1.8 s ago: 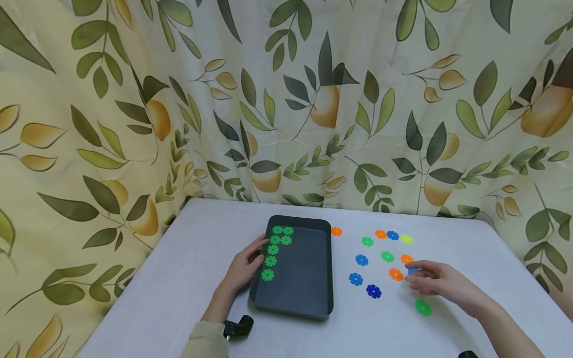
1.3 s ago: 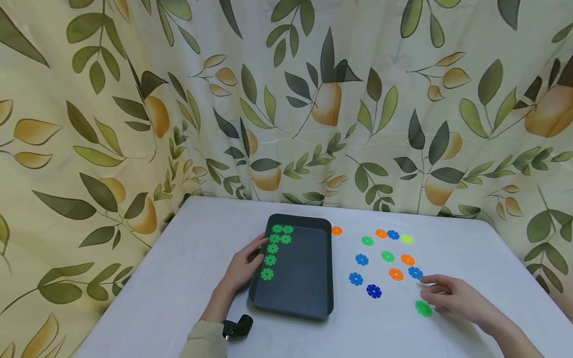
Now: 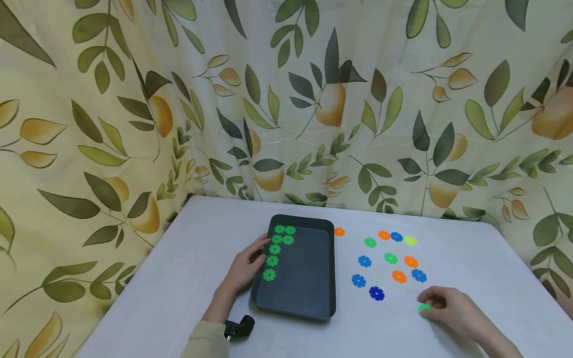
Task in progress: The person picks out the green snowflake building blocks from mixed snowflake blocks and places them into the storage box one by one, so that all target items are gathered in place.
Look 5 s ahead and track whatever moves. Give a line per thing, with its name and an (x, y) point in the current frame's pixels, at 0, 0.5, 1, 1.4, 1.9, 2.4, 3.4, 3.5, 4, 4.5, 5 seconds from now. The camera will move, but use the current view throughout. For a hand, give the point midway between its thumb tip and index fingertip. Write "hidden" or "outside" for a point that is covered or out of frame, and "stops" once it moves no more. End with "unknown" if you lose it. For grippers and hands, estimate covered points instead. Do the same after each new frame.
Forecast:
green snowflake block: (424, 308) (419, 306) (380, 273) (350, 255) (314, 245) (294, 240) (288, 249) stops
right hand: (427, 307) (425, 299) (390, 268) (360, 251) (327, 241) (308, 236) (300, 245) (300, 245) (301, 243) (321, 228) (363, 223)

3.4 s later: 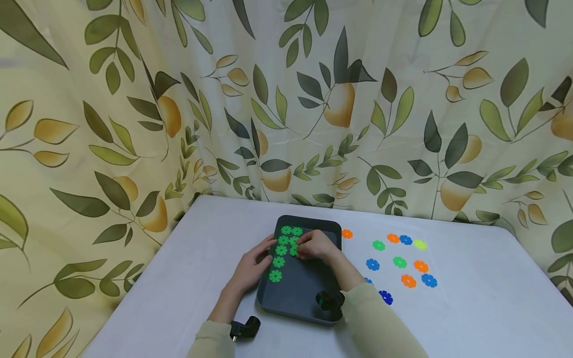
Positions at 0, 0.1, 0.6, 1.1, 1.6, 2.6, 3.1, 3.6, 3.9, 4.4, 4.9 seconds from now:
green snowflake block: (379, 246) (379, 246) (379, 246) (379, 246) (379, 246) (379, 246) (378, 245) (379, 245) (381, 247) (381, 242) (359, 232)
right hand: (307, 247) (307, 247) (308, 245) (328, 230) (371, 225) (392, 237) (386, 242) (387, 245) (390, 244) (392, 238) (371, 228)

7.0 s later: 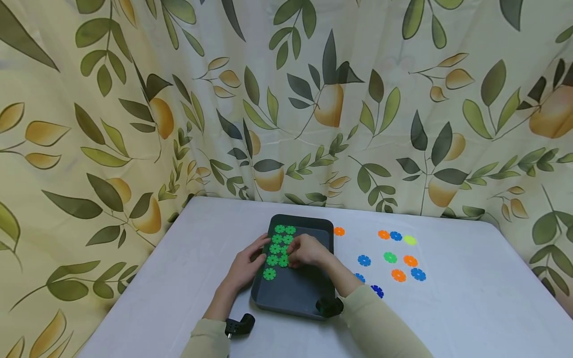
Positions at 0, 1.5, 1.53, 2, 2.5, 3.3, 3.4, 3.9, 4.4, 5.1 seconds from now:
right hand: (298, 257) (337, 226) (339, 226) (366, 224) (385, 230) (403, 241) (404, 241) (402, 246) (400, 251) (398, 257)

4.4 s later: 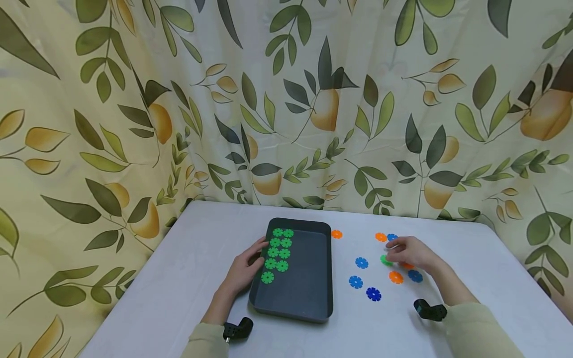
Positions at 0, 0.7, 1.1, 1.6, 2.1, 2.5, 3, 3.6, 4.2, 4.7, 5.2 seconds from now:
green snowflake block: (387, 260) (386, 259) (386, 259) (383, 258) (368, 247) (346, 245) (310, 251) (287, 266) (281, 278) stops
right hand: (396, 252) (395, 258) (394, 260) (391, 254) (377, 243) (355, 239) (320, 246) (298, 261) (292, 274) (293, 270) (299, 264)

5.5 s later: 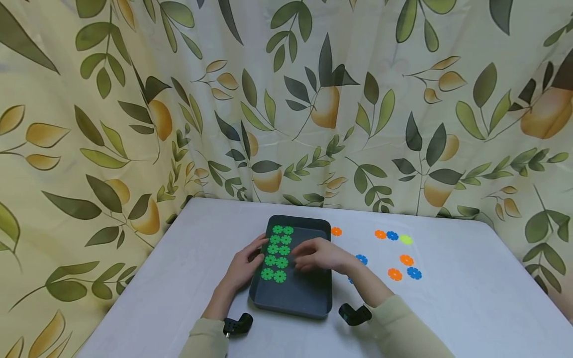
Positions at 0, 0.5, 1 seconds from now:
right hand: (305, 256) (317, 251) (343, 249)

